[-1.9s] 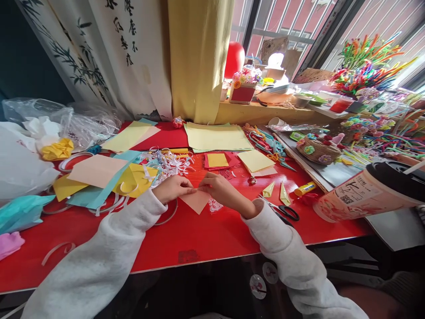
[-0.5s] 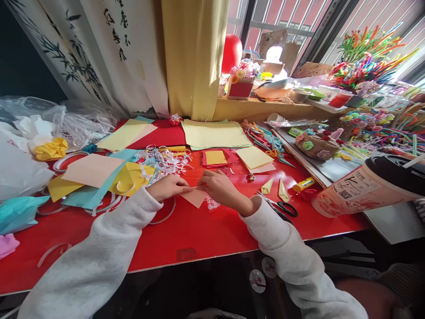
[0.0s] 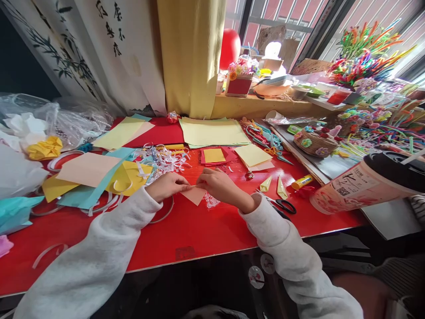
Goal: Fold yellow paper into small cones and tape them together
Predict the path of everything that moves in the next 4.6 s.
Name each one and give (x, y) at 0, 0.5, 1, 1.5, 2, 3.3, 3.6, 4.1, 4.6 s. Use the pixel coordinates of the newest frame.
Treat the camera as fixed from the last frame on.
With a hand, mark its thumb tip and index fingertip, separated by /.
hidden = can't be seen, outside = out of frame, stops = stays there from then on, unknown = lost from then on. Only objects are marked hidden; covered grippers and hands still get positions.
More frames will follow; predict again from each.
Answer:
peach paper piece: (195, 193) (195, 191) (194, 190) (195, 187) (195, 187) (195, 188) (194, 187) (195, 186) (194, 180)
left hand: (193, 187)/(189, 191) (194, 187)/(187, 190) (194, 187)/(189, 191) (194, 184)/(191, 187) (195, 183)/(192, 188) (193, 185)/(193, 187) (195, 185)/(192, 187) (194, 182)/(191, 187) (179, 170)/(182, 169)

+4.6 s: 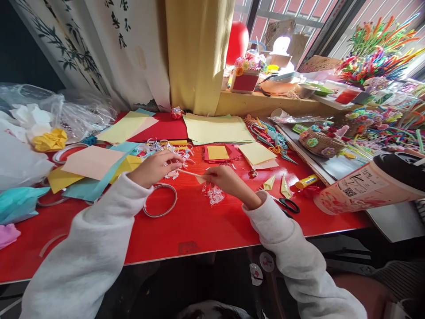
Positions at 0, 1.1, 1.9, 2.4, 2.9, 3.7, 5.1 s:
peach paper piece: (198, 176) (185, 183) (208, 156) (206, 159) (210, 155) (205, 158) (200, 161)
thin white tape roll: (160, 200) (187, 173) (196, 172) (179, 183) (182, 184) (194, 190) (191, 191)
left hand: (184, 166)/(186, 165) (191, 165)/(183, 165) (193, 166)/(191, 168) (199, 169)/(198, 169) (201, 167)/(199, 167) (202, 167)/(203, 171) (202, 165)/(197, 166)
right hand: (205, 177)/(205, 184) (196, 188)/(192, 194) (211, 161)/(206, 169) (210, 160)/(206, 165) (214, 158)/(209, 162) (208, 163)/(204, 165) (205, 166)/(200, 168)

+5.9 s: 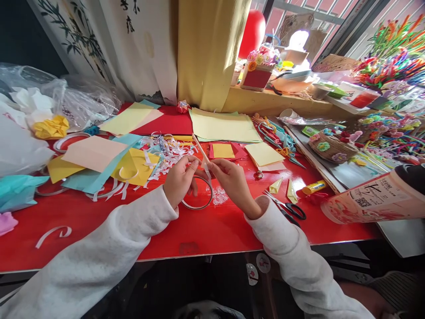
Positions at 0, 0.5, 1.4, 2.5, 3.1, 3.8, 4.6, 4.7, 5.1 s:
peach paper piece: (206, 160) (205, 161) (208, 159) (222, 150) (217, 149) (209, 155) (210, 161) stops
thin white tape roll: (197, 191) (197, 192) (196, 193) (213, 181) (209, 187) (207, 187) (194, 196) stops
left hand: (201, 160)/(200, 165) (201, 158)/(198, 164) (196, 160)/(195, 169) (194, 156)/(193, 160) (151, 125)/(140, 132) (217, 171)/(212, 166) (212, 170)/(211, 177) (212, 169)/(210, 176) (210, 167)/(207, 176)
right hand: (211, 164)/(205, 167) (210, 165)/(206, 169) (212, 163)/(208, 165) (225, 156)/(221, 155) (221, 155)/(215, 158) (219, 165)/(213, 161) stops

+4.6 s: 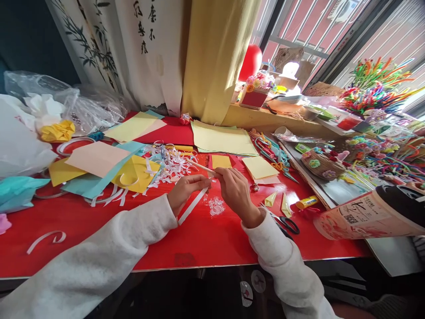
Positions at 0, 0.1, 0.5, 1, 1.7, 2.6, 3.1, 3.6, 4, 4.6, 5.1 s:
peach paper piece: (210, 172) (210, 172) (213, 172) (214, 164) (211, 167) stops
thin white tape roll: (193, 206) (193, 205) (191, 206) (191, 206) (213, 215) (210, 211) (209, 210) (210, 211) (209, 211) (210, 212) (213, 211)

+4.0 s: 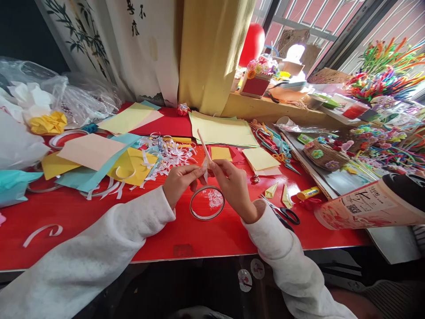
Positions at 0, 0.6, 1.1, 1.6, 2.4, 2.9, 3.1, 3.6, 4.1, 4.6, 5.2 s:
peach paper piece: (208, 158) (207, 158) (206, 158) (205, 159) (205, 159) (203, 162) (203, 162) (202, 164) (201, 169) (200, 172) (193, 171)
thin white tape roll: (207, 203) (209, 204) (211, 203) (209, 205) (213, 201) (213, 206) (211, 208) (210, 208) (215, 207) (215, 206) (209, 202)
left hand: (206, 169)/(207, 178) (206, 169)/(209, 176) (206, 167)/(205, 180) (207, 166)/(204, 180) (206, 165)/(197, 168) (203, 165)/(201, 167) (202, 163)/(201, 169) (195, 157)/(199, 168) (199, 167)/(200, 165) (197, 169)/(196, 172) (192, 169)/(189, 176)
right hand: (213, 165)/(209, 166) (212, 166)/(208, 166) (211, 167)/(206, 167) (210, 168)/(205, 168) (210, 167)/(205, 168) (209, 167)/(204, 170) (208, 168)/(204, 172) (208, 168)/(204, 173) (210, 169)/(205, 168) (208, 169)/(205, 171) (198, 182)/(210, 161)

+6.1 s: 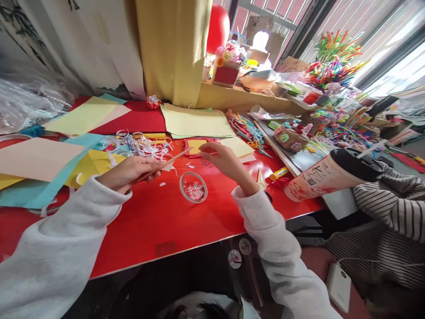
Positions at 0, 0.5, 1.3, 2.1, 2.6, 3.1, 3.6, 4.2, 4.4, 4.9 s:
peach paper piece: (167, 164) (177, 167) (179, 161) (188, 170) (190, 170) (191, 171) (190, 171) (189, 170) (189, 169) (175, 157)
thin white tape roll: (193, 187) (201, 187) (198, 183) (204, 177) (204, 176) (203, 177) (201, 178) (201, 179) (203, 179) (206, 175)
black-handled scissors: (254, 197) (257, 196) (209, 204) (200, 197) (200, 195) (201, 195) (202, 194) (202, 195) (203, 195) (196, 192)
left hand: (168, 165)/(164, 171) (176, 170)/(179, 174) (180, 165)/(183, 170) (190, 171)/(190, 177) (193, 173)/(192, 178) (193, 173)/(194, 178) (193, 173)/(193, 177) (193, 173)/(191, 177) (192, 172)/(190, 177) (178, 162)/(178, 166)
right hand: (203, 151)/(201, 149) (262, 206)/(262, 201) (211, 220)/(198, 202) (191, 200)/(188, 195) (190, 201)/(192, 198) (191, 199)/(195, 202) (194, 195)/(197, 204) (194, 197)/(199, 203) (196, 196)/(198, 201) (194, 203)/(196, 180)

